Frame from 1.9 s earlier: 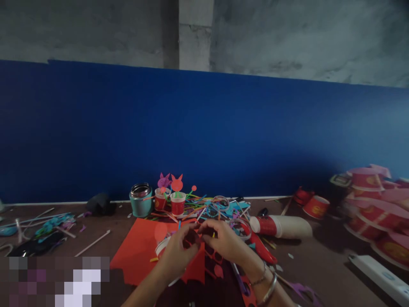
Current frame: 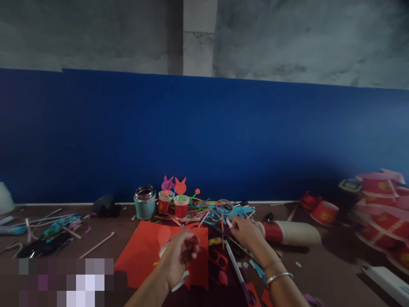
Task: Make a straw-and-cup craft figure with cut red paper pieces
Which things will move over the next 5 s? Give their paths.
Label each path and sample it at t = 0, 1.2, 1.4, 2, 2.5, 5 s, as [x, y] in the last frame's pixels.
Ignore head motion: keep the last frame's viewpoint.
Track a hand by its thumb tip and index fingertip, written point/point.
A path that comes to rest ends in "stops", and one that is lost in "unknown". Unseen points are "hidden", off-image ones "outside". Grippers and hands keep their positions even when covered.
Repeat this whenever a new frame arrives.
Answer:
thin white tape roll: [231, 222] [205, 224] [202, 226] [202, 227] hidden [241, 242]
small red paper cutout: [190, 246] [201, 237] [196, 235] [198, 238] [199, 239] [196, 234]
left hand: [193, 234]/[193, 236] [199, 245]/[206, 235] [200, 242]/[200, 242] [196, 241]/[201, 240] [197, 241]/[200, 246] [195, 226]/[198, 225]
right hand: [235, 227]/[233, 230] [204, 237]/[197, 233] [202, 238]/[195, 234] [203, 240]/[196, 240] [200, 238]/[194, 250] [201, 237]/[201, 222]

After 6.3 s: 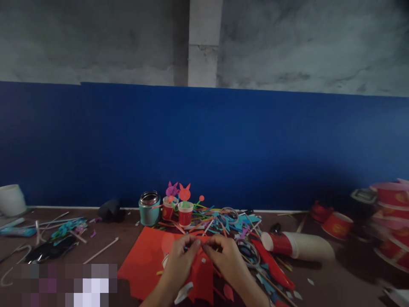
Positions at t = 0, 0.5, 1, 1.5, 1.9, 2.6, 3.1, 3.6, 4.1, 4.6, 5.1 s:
red paper cup figure with straws and red paper head: [175, 276] [175, 276] [175, 276] [175, 276] [175, 276] [175, 276] [175, 276] [175, 276] [175, 276] [175, 276] [189, 281]
small red paper cutout: [201, 242] [203, 242] [201, 242] [201, 243] [203, 242] [205, 243] [195, 236] [202, 251] [199, 235] [202, 240] hidden
left hand: [201, 239]/[201, 250] [203, 240]/[203, 247] [200, 238]/[200, 248] [199, 239]/[201, 250] [201, 240]/[202, 251] [201, 244]/[204, 253] [196, 234]/[197, 244] [201, 253]/[205, 255] [192, 237]/[195, 235] [189, 234]/[191, 225] unknown
right hand: [203, 243]/[203, 251] [202, 244]/[204, 254] [204, 242]/[201, 246] [204, 243]/[202, 250] [204, 243]/[202, 253] [206, 245]/[204, 256] [215, 242]/[217, 256] [210, 245]/[208, 249] [210, 243]/[204, 235] [209, 240]/[207, 244] [215, 228]/[214, 231]

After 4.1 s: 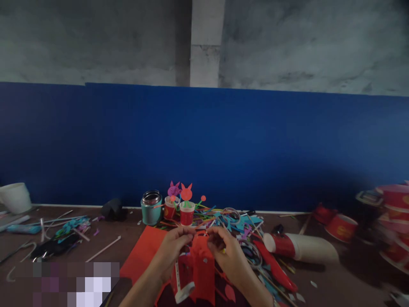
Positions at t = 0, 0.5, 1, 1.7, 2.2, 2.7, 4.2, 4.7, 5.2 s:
red paper cup figure with straws and red paper head: [181, 276] [181, 276] [194, 281] [213, 287] [213, 287] [214, 286] [204, 289] [203, 291] [203, 286]
white marker with purple end: hidden hidden hidden [249, 293] [249, 293] [249, 293] [237, 239] [229, 240] [225, 252]
left hand: [194, 237]/[196, 235] [191, 234]/[193, 225] unknown
right hand: [212, 243]/[206, 235] [211, 240]/[209, 244] [217, 228]/[216, 231] [212, 236]/[211, 240] [212, 239]/[208, 241] [214, 244]/[208, 229] [235, 243]/[234, 253] [230, 247]/[226, 248] [212, 247]/[212, 251]

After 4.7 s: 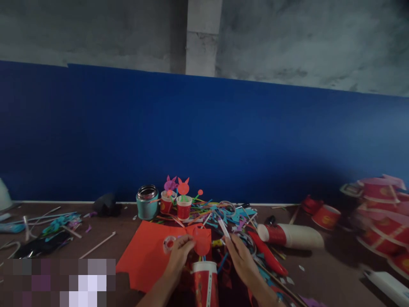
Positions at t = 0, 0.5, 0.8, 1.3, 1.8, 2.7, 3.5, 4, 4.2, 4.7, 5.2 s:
white marker with purple end: [226, 232] [223, 243] [223, 250] [221, 254] stops
left hand: [197, 240]/[194, 244] [197, 242]/[196, 248] [197, 244]/[198, 249] stops
right hand: [227, 238]/[223, 239] [210, 239]/[210, 243] [211, 244]/[208, 248] [208, 247]/[209, 252] stops

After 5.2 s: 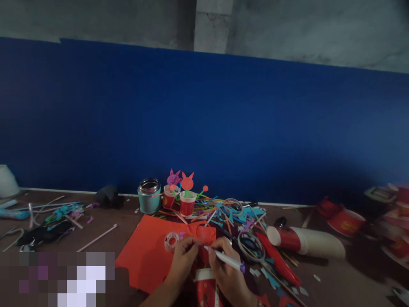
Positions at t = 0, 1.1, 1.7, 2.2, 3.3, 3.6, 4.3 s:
white marker with purple end: [225, 258] [225, 258] [226, 259] [226, 259] [235, 258] stops
left hand: [202, 243]/[200, 251] [201, 243]/[200, 251] [202, 243]/[200, 252] [201, 243]/[200, 251] [207, 249]/[202, 246] stops

